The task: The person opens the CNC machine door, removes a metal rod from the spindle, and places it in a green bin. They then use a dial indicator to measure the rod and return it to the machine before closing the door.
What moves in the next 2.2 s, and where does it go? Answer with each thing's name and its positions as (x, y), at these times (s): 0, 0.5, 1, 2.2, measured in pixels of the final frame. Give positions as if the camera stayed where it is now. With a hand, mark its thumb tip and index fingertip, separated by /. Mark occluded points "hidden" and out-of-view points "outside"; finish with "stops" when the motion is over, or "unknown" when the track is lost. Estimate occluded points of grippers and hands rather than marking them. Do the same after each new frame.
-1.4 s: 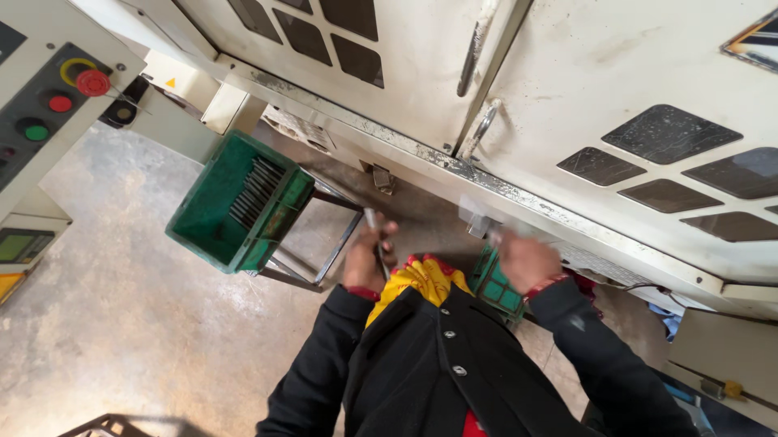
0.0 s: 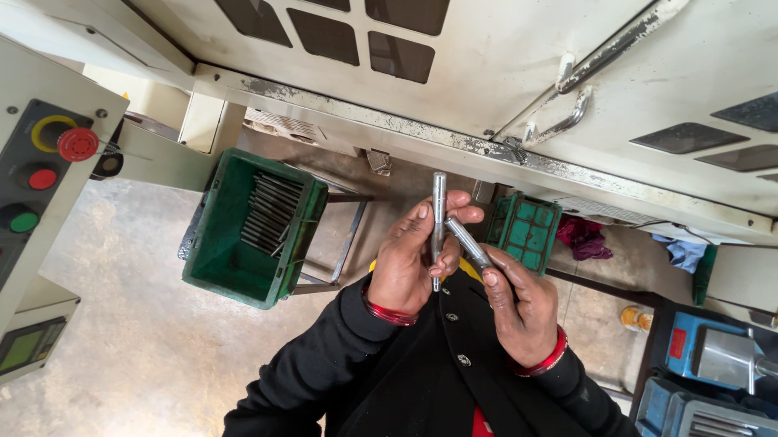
short steel plug gauge: (470, 246) (467, 242) (466, 223) (526, 176)
right hand: (487, 272)/(480, 246) (485, 267)/(476, 242) (489, 248)/(467, 239) (506, 189)/(508, 184)

